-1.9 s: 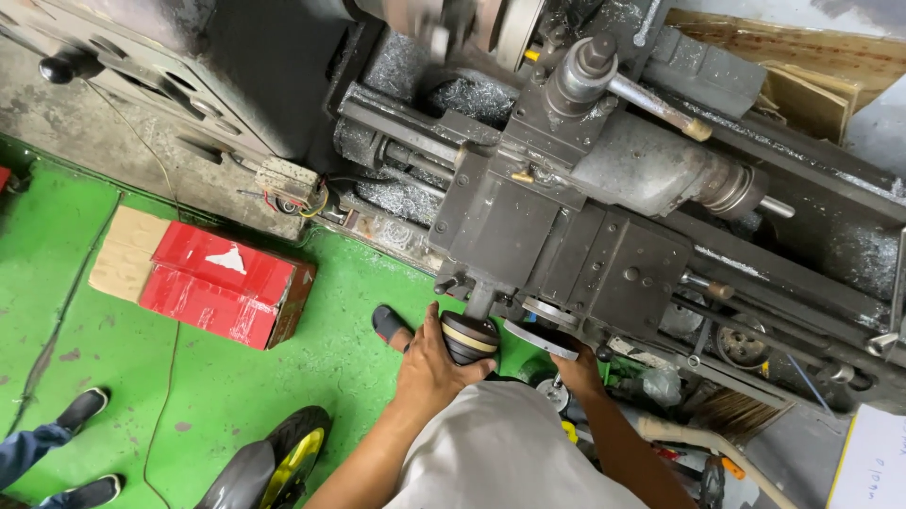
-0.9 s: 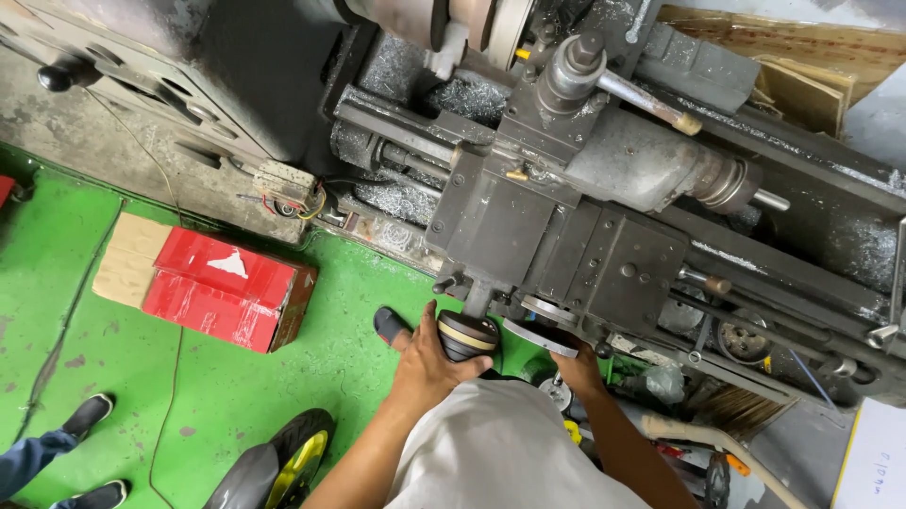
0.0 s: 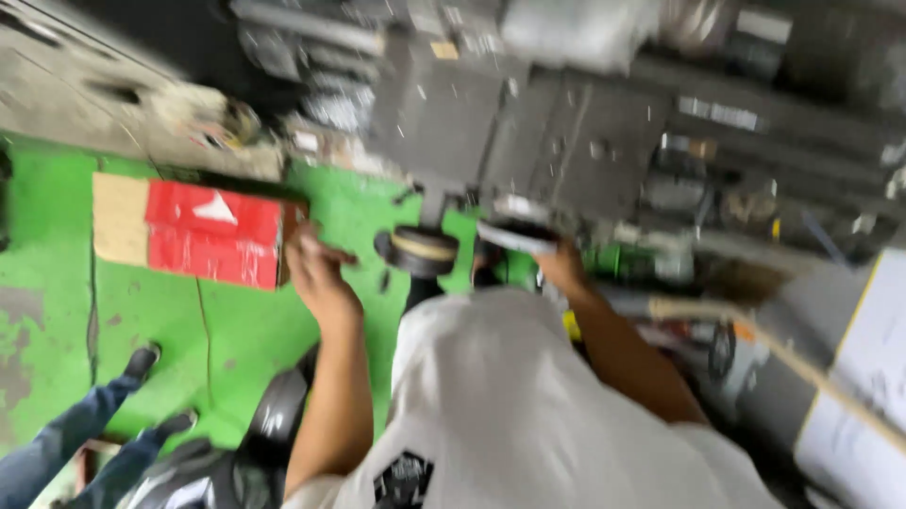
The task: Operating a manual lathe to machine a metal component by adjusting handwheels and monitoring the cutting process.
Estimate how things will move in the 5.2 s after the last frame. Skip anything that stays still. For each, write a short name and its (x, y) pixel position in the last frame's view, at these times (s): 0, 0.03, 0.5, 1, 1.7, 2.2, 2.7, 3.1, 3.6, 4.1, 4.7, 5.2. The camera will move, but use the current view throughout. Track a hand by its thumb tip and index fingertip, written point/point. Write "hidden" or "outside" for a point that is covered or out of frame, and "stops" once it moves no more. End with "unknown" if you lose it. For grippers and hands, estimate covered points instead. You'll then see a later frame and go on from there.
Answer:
left hand: (316, 243)/(317, 229) (313, 241)/(318, 230) (510, 245)/(485, 213) (531, 249)/(492, 222) (533, 252)/(493, 223) (481, 248)/(451, 228) (456, 282)/(388, 232) (380, 237)/(384, 237) (441, 270)/(390, 216) stops

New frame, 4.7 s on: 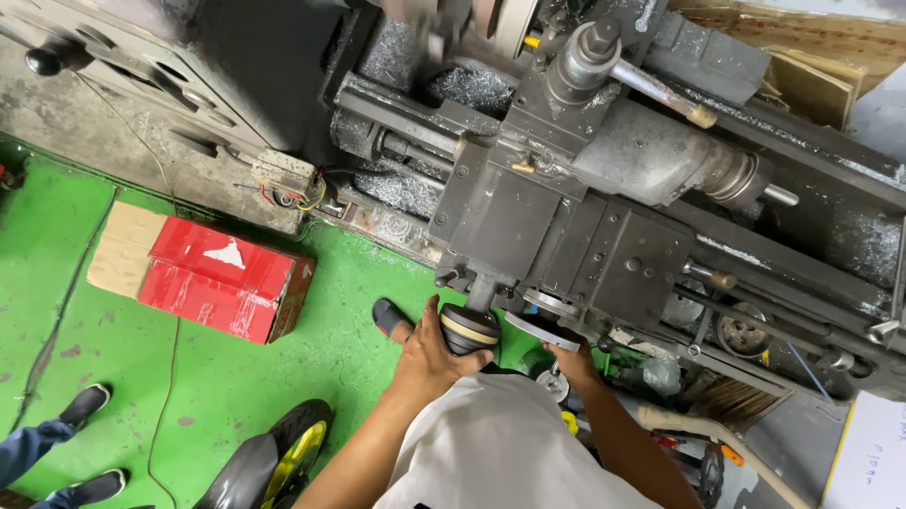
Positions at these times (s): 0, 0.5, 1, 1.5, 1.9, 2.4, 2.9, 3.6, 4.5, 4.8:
left hand: (492, 356)/(437, 295) (494, 358)/(439, 295) (429, 315)/(444, 299) (418, 310)/(480, 321) (423, 329)/(399, 298) (521, 336)/(496, 311) (565, 348)/(516, 310) (567, 348)/(518, 314) (524, 323)/(503, 312) (523, 327)/(493, 305)
right hand: (542, 346)/(551, 344) (533, 344)/(547, 342) (567, 332)/(561, 338) (545, 346)/(546, 329) (535, 343)/(545, 340) (539, 341)/(547, 336) (524, 335)/(539, 330) (534, 341)/(544, 333) (557, 367)/(548, 366) (554, 365)/(549, 370)

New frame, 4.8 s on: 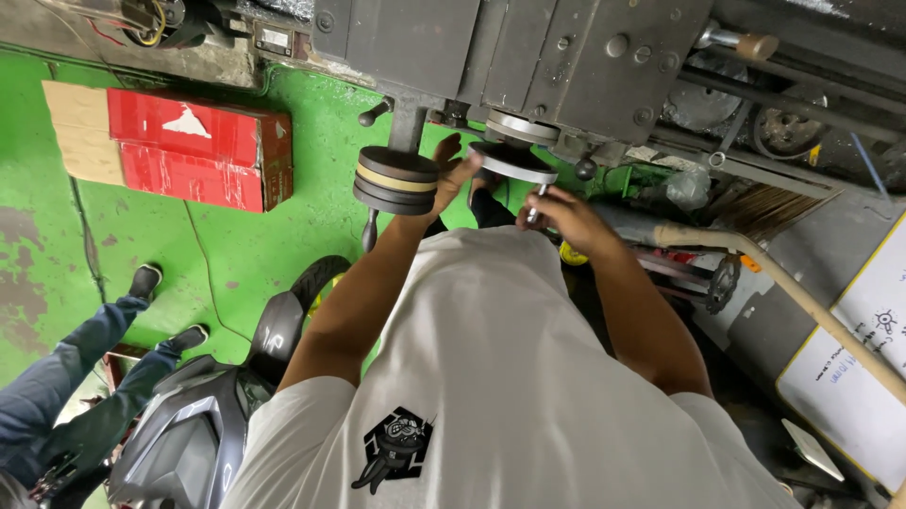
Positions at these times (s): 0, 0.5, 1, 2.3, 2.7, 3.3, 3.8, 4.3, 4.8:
left hand: (485, 156)/(455, 133) (532, 178)/(480, 144) (535, 171)/(483, 141) (530, 169)/(477, 141) (535, 172)/(480, 143) (465, 247)/(413, 171) (344, 170)/(353, 154) (420, 209)/(338, 142) (412, 207)/(335, 135)
right hand: (528, 198)/(524, 204) (580, 177)/(556, 182) (556, 161)/(542, 158) (562, 163)/(549, 170) (560, 166)/(551, 185) (551, 154)/(540, 170) stops

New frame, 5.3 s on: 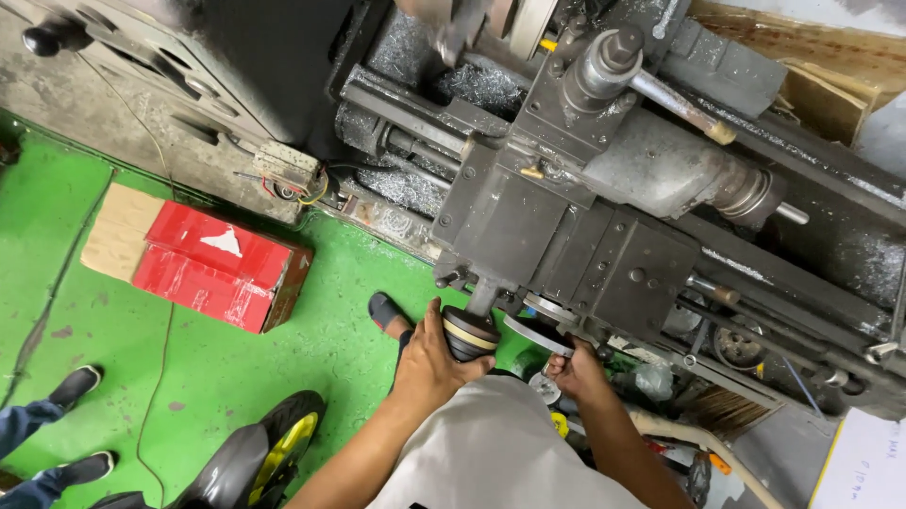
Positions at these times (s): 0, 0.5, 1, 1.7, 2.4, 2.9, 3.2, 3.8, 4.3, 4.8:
left hand: (493, 365)/(437, 300) (492, 362)/(440, 298) (492, 363)/(440, 299) (444, 326)/(447, 311) (374, 306)/(384, 302) (552, 351)/(520, 310) (559, 354)/(521, 319) (566, 354)/(524, 321) (567, 357)/(523, 320) (407, 340)/(392, 327)

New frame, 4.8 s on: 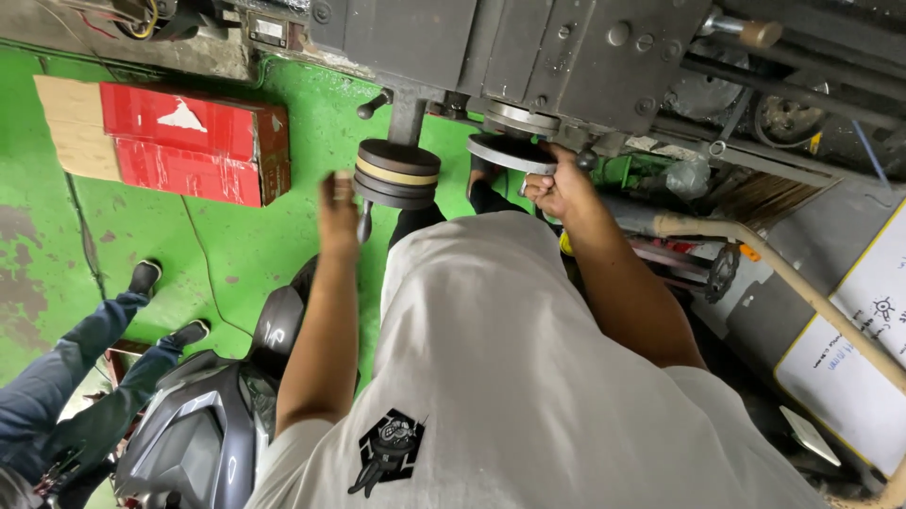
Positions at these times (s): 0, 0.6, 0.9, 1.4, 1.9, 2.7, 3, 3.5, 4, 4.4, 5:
left hand: (353, 183)/(339, 173) (440, 207)/(351, 142) (352, 158)/(357, 146) (435, 206)/(346, 139) (435, 207)/(352, 133) (428, 209)/(347, 129) (428, 207)/(346, 128) (427, 207)/(354, 128) (374, 185)/(363, 133) (360, 170)/(416, 152) (317, 147)/(321, 142)

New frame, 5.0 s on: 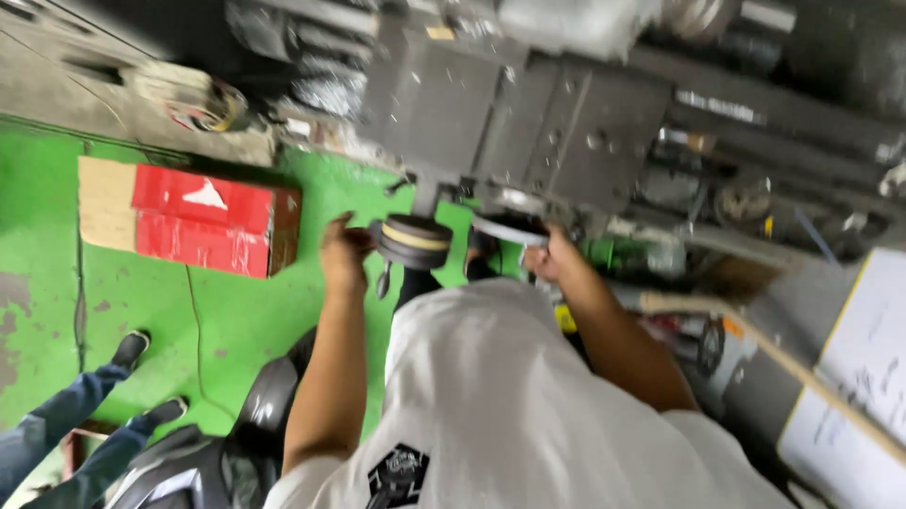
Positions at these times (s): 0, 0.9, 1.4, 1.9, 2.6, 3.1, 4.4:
left hand: (341, 214)/(344, 211) (530, 244)/(486, 214) (530, 243)/(484, 214) (507, 243)/(461, 205) (445, 270)/(377, 215) (377, 229)/(351, 212) (441, 268)/(378, 209)

